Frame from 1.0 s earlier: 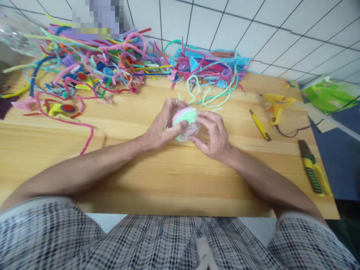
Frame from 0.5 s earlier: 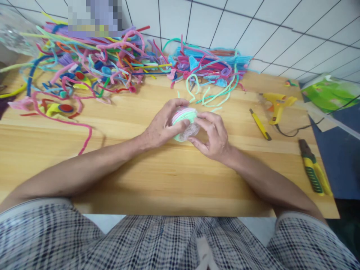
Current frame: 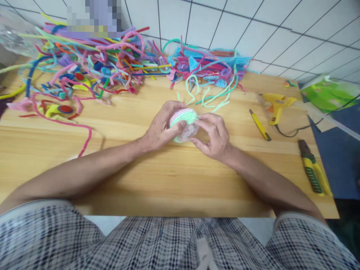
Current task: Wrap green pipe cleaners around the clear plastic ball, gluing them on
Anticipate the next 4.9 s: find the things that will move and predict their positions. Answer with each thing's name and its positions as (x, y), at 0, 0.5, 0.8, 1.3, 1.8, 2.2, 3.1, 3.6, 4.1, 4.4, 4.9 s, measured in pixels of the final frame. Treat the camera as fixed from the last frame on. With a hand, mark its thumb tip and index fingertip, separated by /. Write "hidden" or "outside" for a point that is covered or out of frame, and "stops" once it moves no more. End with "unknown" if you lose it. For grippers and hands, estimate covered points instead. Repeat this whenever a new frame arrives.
left hand: (186, 123)/(187, 109) (187, 120)/(187, 109) (189, 121)/(186, 107) (174, 102)/(179, 109) (173, 100)/(178, 107) (176, 99)/(177, 108) (187, 112)/(182, 117) (193, 134)/(190, 116) (186, 119)/(192, 106) (187, 123)/(189, 106) (189, 128)/(190, 110)

